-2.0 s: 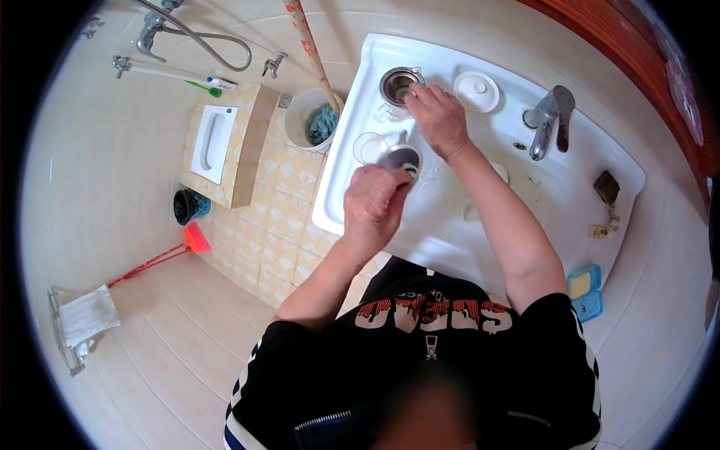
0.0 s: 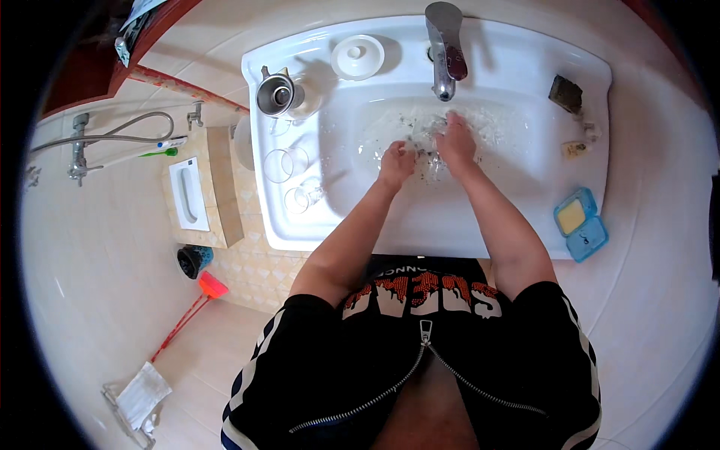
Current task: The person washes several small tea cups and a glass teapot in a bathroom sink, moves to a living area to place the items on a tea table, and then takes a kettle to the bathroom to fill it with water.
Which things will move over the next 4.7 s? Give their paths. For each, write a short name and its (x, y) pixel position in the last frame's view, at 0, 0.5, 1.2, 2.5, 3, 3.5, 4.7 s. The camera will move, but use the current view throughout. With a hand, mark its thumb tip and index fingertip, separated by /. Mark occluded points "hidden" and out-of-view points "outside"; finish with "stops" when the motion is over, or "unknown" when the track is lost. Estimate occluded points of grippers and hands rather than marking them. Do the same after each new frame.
small white porcelain lid: hidden (424, 151) (433, 148) (411, 169) (407, 157) (408, 162) (412, 156)
left hand: (412, 153)/(408, 146) (419, 148)/(424, 152) (425, 140)/(427, 145) (403, 130)/(416, 160) (398, 151)/(400, 149) (409, 162)/(411, 154) (400, 145)/(411, 147)
right hand: (440, 132)/(447, 123) (424, 162)/(427, 166) (412, 160)/(414, 153) (407, 163)/(420, 157) (441, 148)/(448, 151) (418, 154)/(420, 149) (423, 151)/(423, 138)

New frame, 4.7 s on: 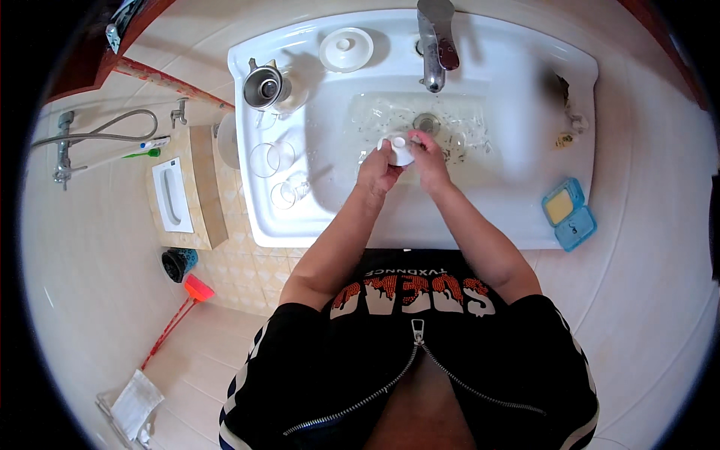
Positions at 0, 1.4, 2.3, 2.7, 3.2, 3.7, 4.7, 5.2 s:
white porcelain lidded tea cup: (347, 49) (347, 49) (353, 45) (347, 50) (347, 75) (355, 145) (376, 161) (396, 190)
small white porcelain lid: (397, 150) (359, 116) (355, 89) (351, 90) (350, 117) (356, 189) (373, 201) (361, 175)
left hand: (385, 139)/(396, 142) (346, 90)/(338, 81) (344, 42)/(321, 49) (323, 56)/(336, 58) (323, 82)/(333, 84) (332, 150)/(340, 148) (356, 164)/(358, 159) (342, 149)/(350, 152)
right hand: (408, 145)/(408, 132) (475, 136)/(468, 140) (473, 120)/(467, 120) (469, 107)/(465, 108) (465, 88)/(463, 75) (431, 137)/(431, 129) (374, 156)/(374, 139) (407, 177)/(384, 164)

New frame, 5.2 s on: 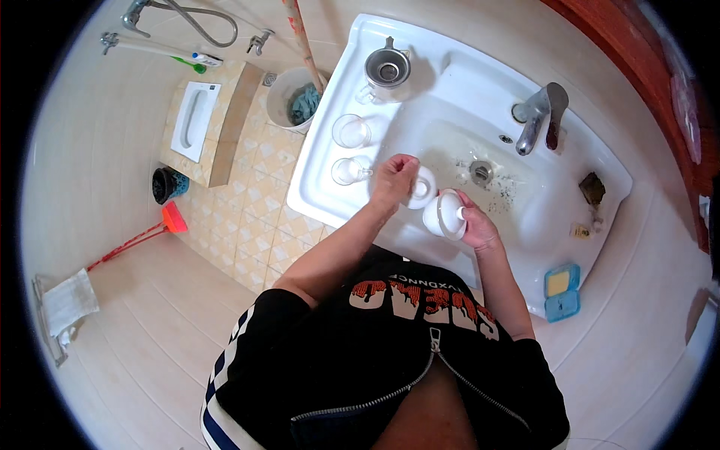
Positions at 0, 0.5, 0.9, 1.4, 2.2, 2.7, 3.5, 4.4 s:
white porcelain lidded tea cup: (447, 215) (456, 212) (458, 211) (457, 212) (474, 210) (470, 208) (470, 206) (472, 138)
small white porcelain lid: (419, 188) (441, 190) (441, 190) (440, 193) (463, 187) (454, 188) (455, 185) hidden
glass teapot with metal strainer: (387, 71) (387, 71) (387, 71) (387, 71) (387, 71) (387, 71) (391, 70) (384, 97)
larger clear glass cup: (351, 130) (351, 130) (351, 130) (352, 130) (440, 176) (409, 164) (415, 102) (408, 112)
small glass cup with handle: (350, 171) (350, 171) (347, 171) (368, 176) (406, 186) (387, 192) (401, 139) (391, 153)
left hand: (414, 158)/(418, 164) (395, 188)/(402, 168) (344, 174)/(326, 141) (342, 154)/(349, 138) (411, 181)/(414, 185) (392, 178)/(394, 176) (397, 122)/(396, 117) (386, 135)/(387, 130)
right hand: (463, 208)/(443, 188) (478, 204)/(457, 190) (481, 204)/(459, 189) (477, 207)/(458, 191) (496, 204)/(476, 189) (494, 203)/(472, 188) (491, 202)/(474, 188) (487, 132)/(471, 121)

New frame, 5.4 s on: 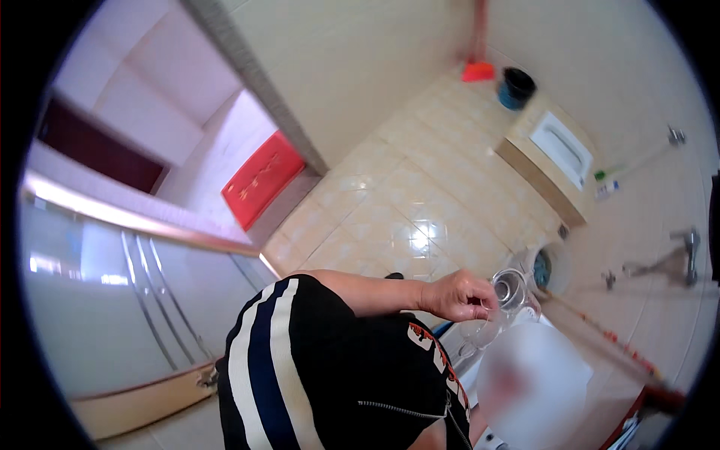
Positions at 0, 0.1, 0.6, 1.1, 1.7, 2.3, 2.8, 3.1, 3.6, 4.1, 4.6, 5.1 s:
white porcelain lidded tea cup: hidden hidden (375, 187) (254, 137) (214, 106) (245, 83) (258, 43) (268, 29) (296, 13) outside outside outside
small white porcelain lid: hidden hidden (360, 180) (245, 141) (243, 105) (242, 83) (255, 44) (264, 31) hidden hidden hidden hidden
glass teapot with metal strainer: (510, 289) (481, 251) (262, 133) (187, 142) (173, 120) (188, 83) (210, 44) (227, 25) outside outside outside outside
larger clear glass cup: (519, 306) (495, 269) (267, 132) (193, 144) (176, 124) (192, 86) (213, 47) (229, 28) (255, 2) outside outside outside
small glass cup with handle: (479, 331) (458, 301) (268, 163) (202, 154) (184, 128) (193, 92) (215, 51) (232, 32) (256, 5) outside outside outside
left hand: (484, 315)/(489, 313) (460, 279)/(464, 277) (267, 153)/(262, 148) (196, 155)/(193, 153) (179, 129)/(177, 129) (190, 92)/(189, 91) (212, 51)/(211, 51) (228, 31)/(228, 32) (254, 4)/(254, 4) outside outside outside
right hand: (531, 372)/(529, 353) (529, 344)/(523, 326) (387, 175)/(378, 179) (259, 123)/(255, 132) (215, 97)/(215, 105) (247, 75)/(247, 80) (260, 38)/(260, 42) (271, 23)/(269, 28) (300, 7)/(299, 11) outside outside outside

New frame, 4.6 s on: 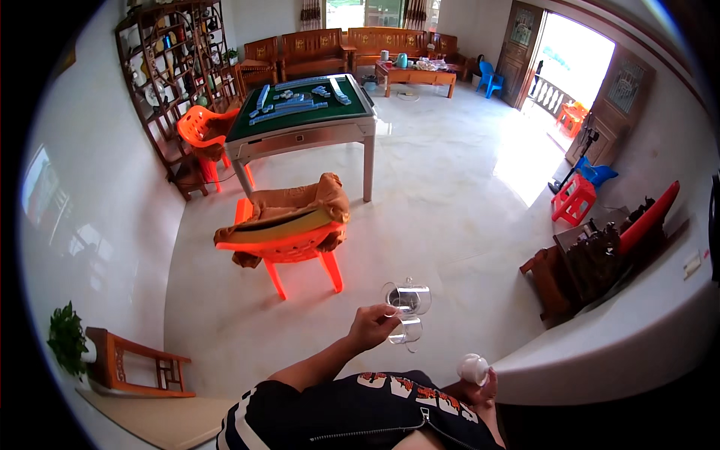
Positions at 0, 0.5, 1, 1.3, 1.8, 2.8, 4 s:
white porcelain lidded tea cup: (475, 369) (491, 243) (473, 173) (471, 153) (446, 110) (420, 83) (374, 59)
glass teapot with metal strainer: (406, 299) (437, 175) (430, 123) (427, 99) (412, 77) (381, 59) (348, 39)
larger clear glass cup: (406, 297) (436, 174) (430, 122) (427, 99) (411, 77) (380, 59) (347, 39)
small glass cup with handle: (405, 330) (443, 195) (435, 133) (431, 107) (417, 83) (385, 63) (352, 41)
left hand: (397, 316)/(396, 313) (435, 186)/(433, 185) (430, 129)/(429, 128) (426, 104)/(425, 103) (413, 81)/(412, 80) (379, 63)/(378, 60) (348, 40)/(348, 40)
right hand: (492, 367)/(478, 358) (502, 236)/(491, 237) (482, 167)/(473, 171) (478, 147)/(470, 151) (450, 106)/(445, 109) (422, 80)/(419, 84) (376, 57)/(373, 60)

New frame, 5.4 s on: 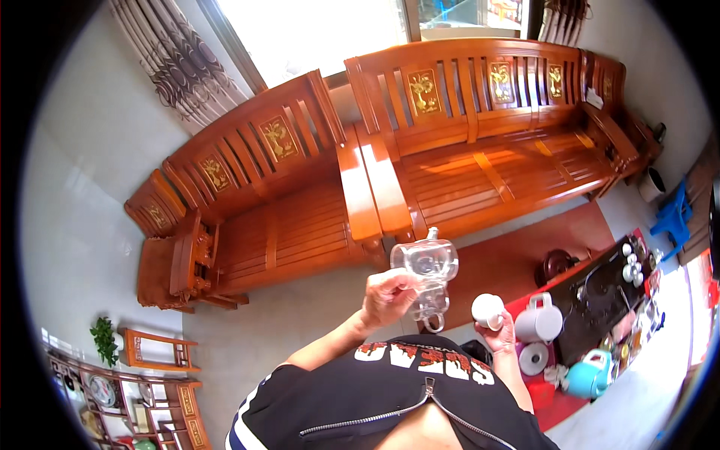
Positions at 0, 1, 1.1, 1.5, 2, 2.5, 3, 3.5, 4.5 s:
white porcelain lidded tea cup: (488, 312) (566, 192) (568, 187) (581, 170) (590, 181) (586, 203) (590, 236) (590, 269) (574, 283)
glass teapot with metal strainer: (428, 262) (564, 115) (568, 112) (579, 102) (586, 99) (581, 106) (585, 129) (624, 162) (641, 222)
larger clear glass cup: (424, 260) (561, 113) (565, 111) (576, 101) (584, 99) (579, 105) (585, 127) (625, 162) (642, 222)
small glass cup with handle: (429, 303) (557, 128) (561, 125) (576, 114) (583, 111) (575, 115) (577, 134) (613, 164) (631, 214)
left hand: (419, 287)/(417, 281) (555, 122)/(552, 122) (560, 119)/(557, 118) (573, 110)/(571, 109) (580, 107)/(578, 106) (572, 112)/(572, 111) (577, 129)/(578, 128) (615, 159)/(617, 158) (634, 213)/(637, 213)
right hand: (504, 310)/(493, 302) (560, 192)/(564, 189) (562, 185)/(567, 182) (571, 160)/(571, 158) (572, 153)/(567, 155) (587, 180)/(582, 181) (598, 237)/(594, 238) (597, 274)/(593, 275) (579, 287)/(573, 292)

